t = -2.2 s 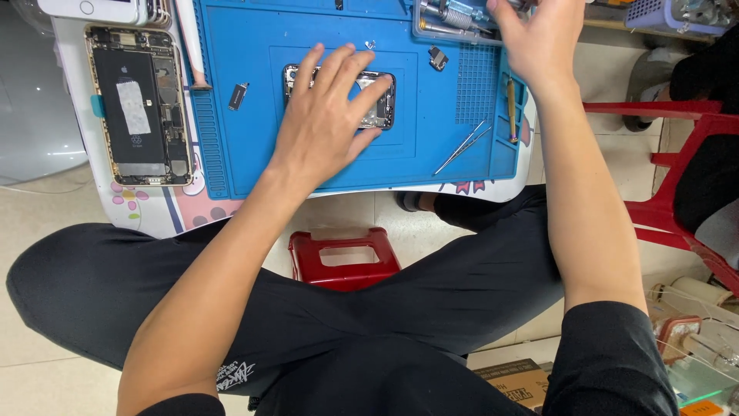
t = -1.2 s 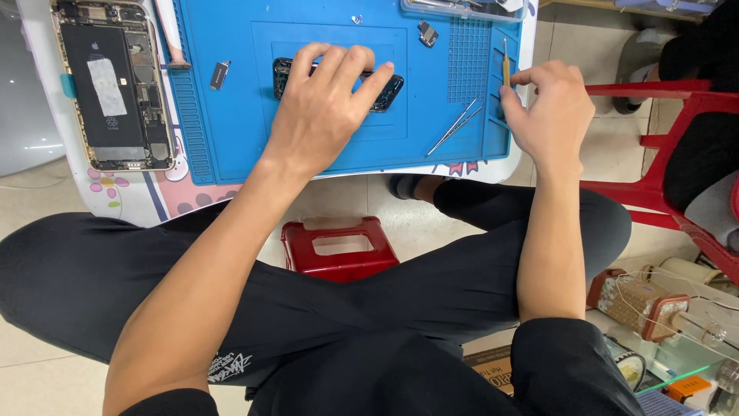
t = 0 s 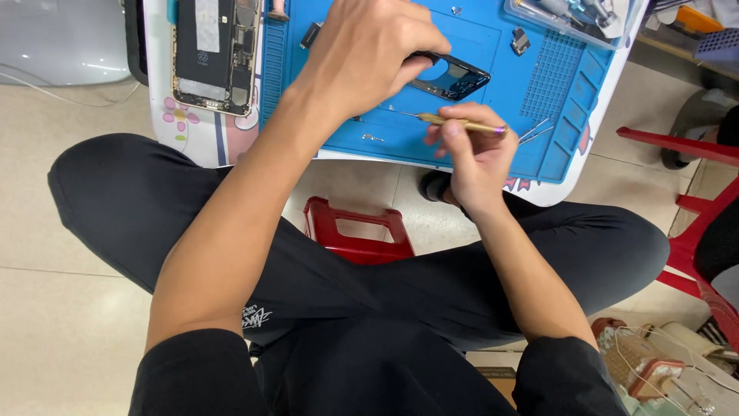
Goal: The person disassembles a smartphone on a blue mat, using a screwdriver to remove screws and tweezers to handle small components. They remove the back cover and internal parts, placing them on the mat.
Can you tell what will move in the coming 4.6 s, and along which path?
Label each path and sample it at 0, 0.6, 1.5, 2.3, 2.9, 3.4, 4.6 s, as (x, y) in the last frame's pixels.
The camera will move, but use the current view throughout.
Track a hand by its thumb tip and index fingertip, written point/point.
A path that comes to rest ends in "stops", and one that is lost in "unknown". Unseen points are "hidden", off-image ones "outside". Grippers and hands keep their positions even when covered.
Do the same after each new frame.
black phone housing with round cutout: (428, 67) (425, 67) (427, 64) (428, 80) stops
gold precision screwdriver: (450, 121) (380, 131) (469, 113) (518, 81) (525, 77) (520, 80) (519, 81)
left hand: (434, 58)/(438, 50) (423, 46)/(411, 65) (421, 54)/(431, 69) (467, 81)/(471, 70) (464, 71)/(463, 78) (462, 71)/(462, 77) (463, 74)/(459, 82)
right hand: (449, 122)/(444, 115) (368, 125)/(368, 126) (477, 103)/(464, 107) (537, 66)/(513, 72) (543, 66)/(518, 72) (532, 65)/(508, 71) (529, 67)/(506, 73)

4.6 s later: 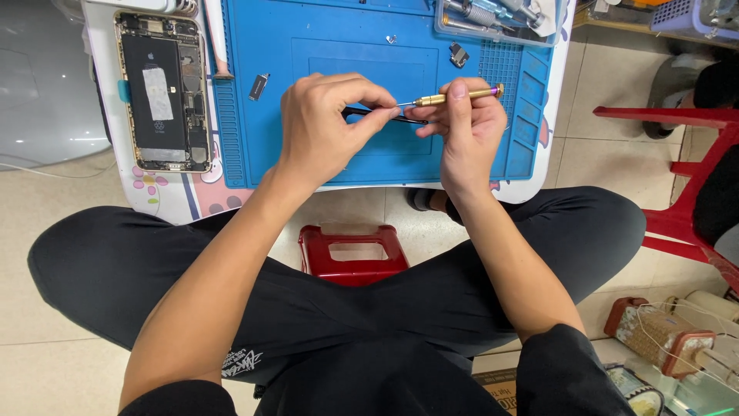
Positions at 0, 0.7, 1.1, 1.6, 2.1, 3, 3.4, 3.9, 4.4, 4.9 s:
black phone housing with round cutout: (363, 113) (363, 112) (363, 111) (363, 112) (363, 112) (363, 112) (361, 112) (364, 101) (367, 91) (368, 87)
gold precision screwdriver: (450, 97) (449, 97) (450, 95) (449, 96) (450, 96) (449, 96) (450, 95) (486, 84) (454, 97) (443, 89)
left hand: (395, 101)/(392, 109) (394, 100)/(394, 108) (391, 98)/(394, 108) (392, 98)/(394, 108) (395, 99)/(397, 104) (396, 100)/(396, 106) (407, 124)/(395, 101) (381, 101)/(382, 92) (381, 88)/(385, 61) (381, 96)/(380, 56)
right hand: (454, 84)/(438, 91) (455, 83)/(439, 90) (459, 83)/(442, 90) (458, 84)/(440, 91) (456, 83)/(440, 90) (456, 84)/(439, 90) (458, 83)/(440, 90) (497, 72)/(476, 78) (448, 86)/(442, 97) (431, 81)/(426, 91)

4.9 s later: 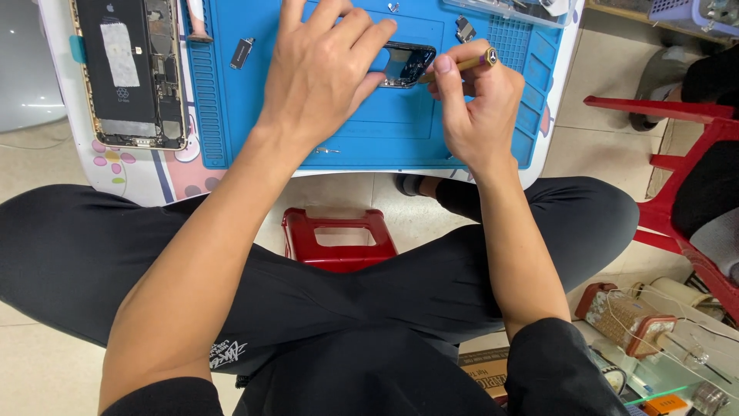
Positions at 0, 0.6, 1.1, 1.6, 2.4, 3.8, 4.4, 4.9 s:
gold precision screwdriver: (456, 67) (446, 62) (447, 60) (446, 61) (445, 62) (437, 60) (435, 49) (438, 49)
right hand: (444, 57)/(436, 69) (428, 58)/(428, 69) (429, 56)/(429, 69) (427, 56)/(427, 67) (427, 56)/(427, 68) (412, 60)/(458, 30) (426, 44)/(445, 15) (422, 37)/(449, 5)

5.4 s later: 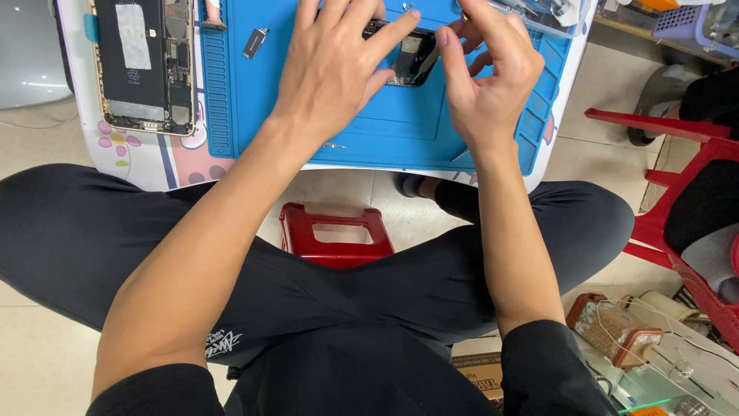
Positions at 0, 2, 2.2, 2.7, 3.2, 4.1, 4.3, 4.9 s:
black phone housing with round cutout: (380, 53) hidden hidden hidden hidden (382, 55) (393, 65) (396, 74)
gold precision screwdriver: (454, 30) hidden (434, 52) (437, 52) (439, 52) (468, 77) (486, 65) (500, 96)

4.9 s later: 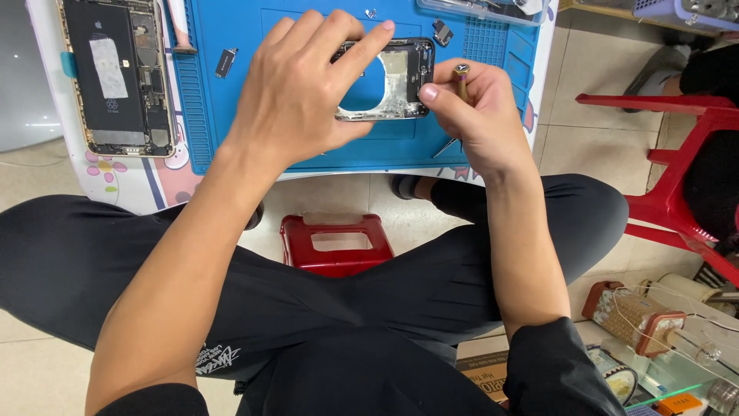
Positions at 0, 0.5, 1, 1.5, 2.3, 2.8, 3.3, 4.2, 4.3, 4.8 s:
black phone housing with round cutout: (360, 80) (355, 82) (344, 76) (342, 80) (351, 78) (355, 74) stops
gold precision screwdriver: (462, 90) (455, 92) (510, 69) (543, 88) (500, 64) hidden hidden (532, 132) (508, 137) (519, 129)
detached phone screen assembly: hidden hidden hidden hidden hidden outside (317, 3) (411, 146) (413, 153) (403, 133)
left hand: (373, 110)/(384, 28) (367, 112)/(382, 29) (366, 121)/(368, 39) (367, 121)/(372, 49) (380, 108)/(378, 42) (333, 108)/(327, 92) (277, 60)/(256, 8) (385, 129)/(395, 128) (391, 131)/(400, 132) (381, 114)/(390, 118)
right hand: (423, 89)/(434, 98) (416, 85)/(422, 94) (509, 33)/(484, 48) (595, 30)/(546, 36) (456, 44)/(463, 18) outside unknown

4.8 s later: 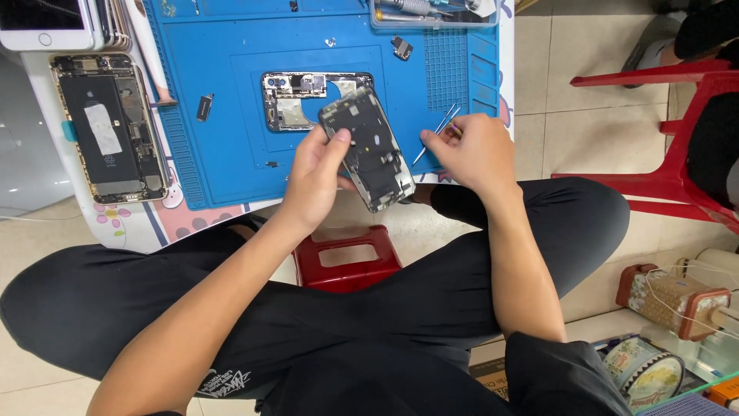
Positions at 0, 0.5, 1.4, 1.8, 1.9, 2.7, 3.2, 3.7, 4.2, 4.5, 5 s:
gold precision screwdriver: (479, 129) (493, 121) (466, 137) (459, 148) (455, 144) (485, 150) (465, 161) (451, 166) (446, 169) (445, 168) (439, 167)
detached phone screen assembly: (367, 149) (323, 110) (376, 137) (371, 165) (369, 160) (370, 152) stops
metal tweezers: (438, 133) (472, 120) (464, 97) stops
left hand: (342, 135)/(354, 137) (304, 114)/(313, 104) (347, 140)/(361, 127) (390, 202)/(393, 149) (382, 193)/(390, 152) (388, 184)/(400, 153) (390, 176)/(402, 170) stops
right hand: (431, 138)/(447, 152) (479, 136)/(487, 148) (430, 140)/(428, 131) (426, 155)/(420, 147) (419, 148)/(416, 141) (516, 145)/(480, 143) (442, 152)/(440, 156) (434, 158)/(434, 166) (425, 160)/(429, 167) (426, 159)/(441, 151) (431, 155)/(439, 159)

